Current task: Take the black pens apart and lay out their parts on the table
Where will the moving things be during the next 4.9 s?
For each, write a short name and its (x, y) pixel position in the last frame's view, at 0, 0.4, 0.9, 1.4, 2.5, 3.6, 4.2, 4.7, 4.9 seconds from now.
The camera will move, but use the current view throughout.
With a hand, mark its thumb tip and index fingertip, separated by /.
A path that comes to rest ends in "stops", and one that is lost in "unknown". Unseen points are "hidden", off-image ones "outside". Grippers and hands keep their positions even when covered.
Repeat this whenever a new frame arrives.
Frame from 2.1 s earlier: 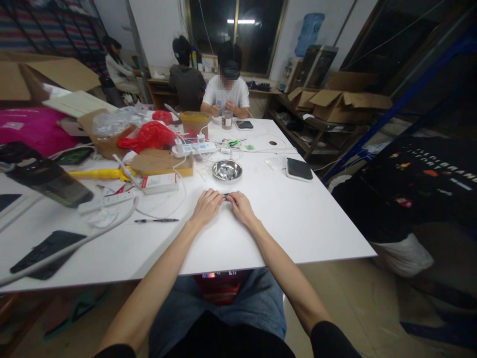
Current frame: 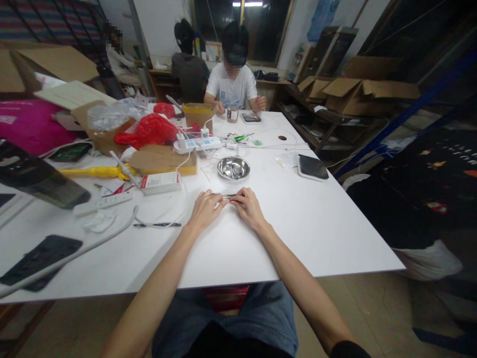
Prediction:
black pen with clear barrel: (224, 198) (225, 198) (216, 199) (211, 202) (221, 225) stops
black pen grip section: hidden hidden (246, 198) (251, 196) (246, 215) hidden hidden (236, 225) (230, 226)
thin ink refill: hidden hidden (231, 197) (229, 192) (226, 208) (228, 222) stops
left hand: (227, 202)/(223, 205) (224, 203)/(225, 203) (221, 202)/(222, 203) (218, 199)/(220, 200) (222, 212)/(225, 210) (225, 212)/(226, 212) (225, 212)/(226, 211) (216, 204)/(224, 200) (220, 204)/(222, 203)
right hand: (230, 203)/(227, 202) (234, 199)/(232, 201) (242, 195)/(240, 198) (247, 192)/(244, 195) (237, 212)/(235, 215) (225, 225)/(224, 227) (237, 210)/(234, 209) (237, 209)/(235, 210) (242, 196)/(237, 194)

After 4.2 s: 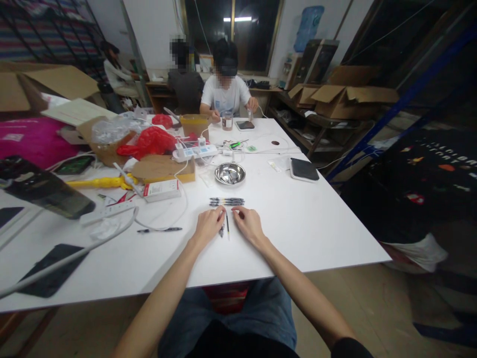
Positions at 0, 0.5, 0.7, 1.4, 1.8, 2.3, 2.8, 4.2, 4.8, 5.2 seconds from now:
left hand: (223, 214)/(225, 213) (215, 207)/(222, 202) (219, 206)/(220, 206) (223, 202)/(224, 202) (217, 202)/(221, 206) (212, 206)/(216, 208) (214, 208)/(217, 210) (216, 207)/(217, 210) (215, 206)/(216, 209) (219, 205)/(213, 212)
right hand: (234, 212)/(231, 210) (234, 211)/(233, 212) (239, 198)/(234, 196) (231, 199)/(230, 207) (227, 201)/(225, 203) (223, 206)/(222, 201) (225, 208)/(223, 208) (223, 206)/(222, 206) (224, 208)/(221, 206) (231, 208)/(223, 206)

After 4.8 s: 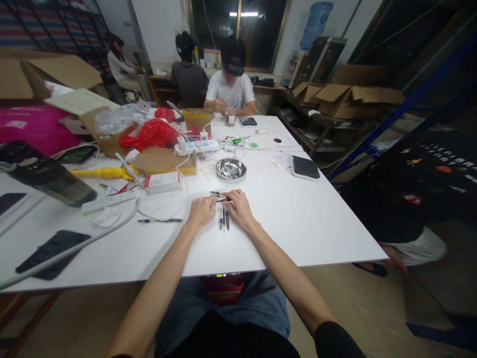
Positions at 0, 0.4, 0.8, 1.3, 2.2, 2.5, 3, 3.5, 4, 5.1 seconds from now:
black pen with clear barrel: (221, 199) (220, 198) (220, 200) (206, 196) (211, 222) stops
black pen grip section: hidden hidden hidden (238, 195) (228, 205) (228, 205) (228, 207) (232, 220) stops
thin ink refill: hidden hidden hidden (217, 188) (221, 206) (221, 207) (221, 205) (220, 200) (229, 201) (226, 206)
left hand: (215, 199)/(215, 203) (219, 198)/(213, 205) (221, 200)/(223, 199) (210, 194)/(211, 200) (218, 208)/(216, 219) (218, 208)/(216, 218) (218, 207)/(216, 217) (216, 204)/(213, 213) stops
right hand: (224, 201)/(221, 199) (230, 201)/(223, 199) (225, 200)/(222, 198) (236, 195)/(232, 196) (226, 211)/(219, 215) (224, 212)/(218, 217) (225, 206)/(222, 204) (225, 204)/(224, 198) (235, 189)/(234, 192) (226, 194)/(224, 194)

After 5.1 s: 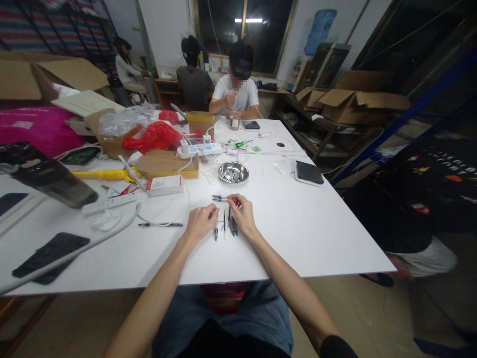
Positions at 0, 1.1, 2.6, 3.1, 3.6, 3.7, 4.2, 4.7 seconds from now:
thin ink refill: (229, 212) (226, 223) stops
left hand: (217, 210)/(216, 215) (214, 211)/(213, 213) (226, 201)/(227, 203) (228, 204)/(230, 202) (225, 205)/(226, 209) (224, 205)/(225, 209) (220, 205)/(219, 211) (225, 205)/(225, 205)
right hand: (229, 200)/(227, 199) (243, 208)/(237, 206) (234, 206)/(233, 205) (232, 201)/(228, 205) (231, 202)/(228, 205) (230, 203)/(228, 206) (226, 207)/(223, 207) (232, 203)/(229, 205)

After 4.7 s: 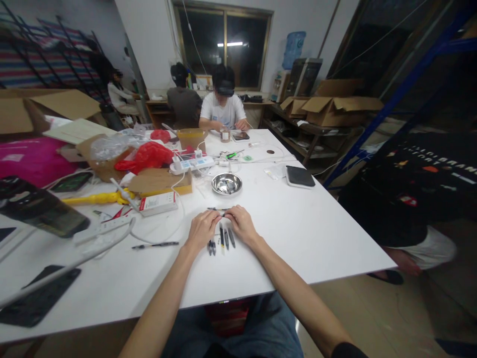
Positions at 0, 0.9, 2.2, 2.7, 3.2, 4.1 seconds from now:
black pen with clear barrel: (222, 216) (222, 215) (221, 215) (220, 214) (206, 213) (198, 212)
black pen grip section: hidden hidden hidden hidden (236, 211) (226, 234)
left hand: (220, 218)/(221, 218) (221, 217)/(221, 218) (218, 218)/(218, 220) (217, 219)/(226, 213) (211, 214)/(213, 215) (200, 213)/(207, 214)
right hand: (226, 215)/(224, 217) (227, 215)/(225, 217) (227, 217)/(224, 217) (227, 216)/(224, 215) (233, 213)/(231, 214) (218, 236)/(217, 237)

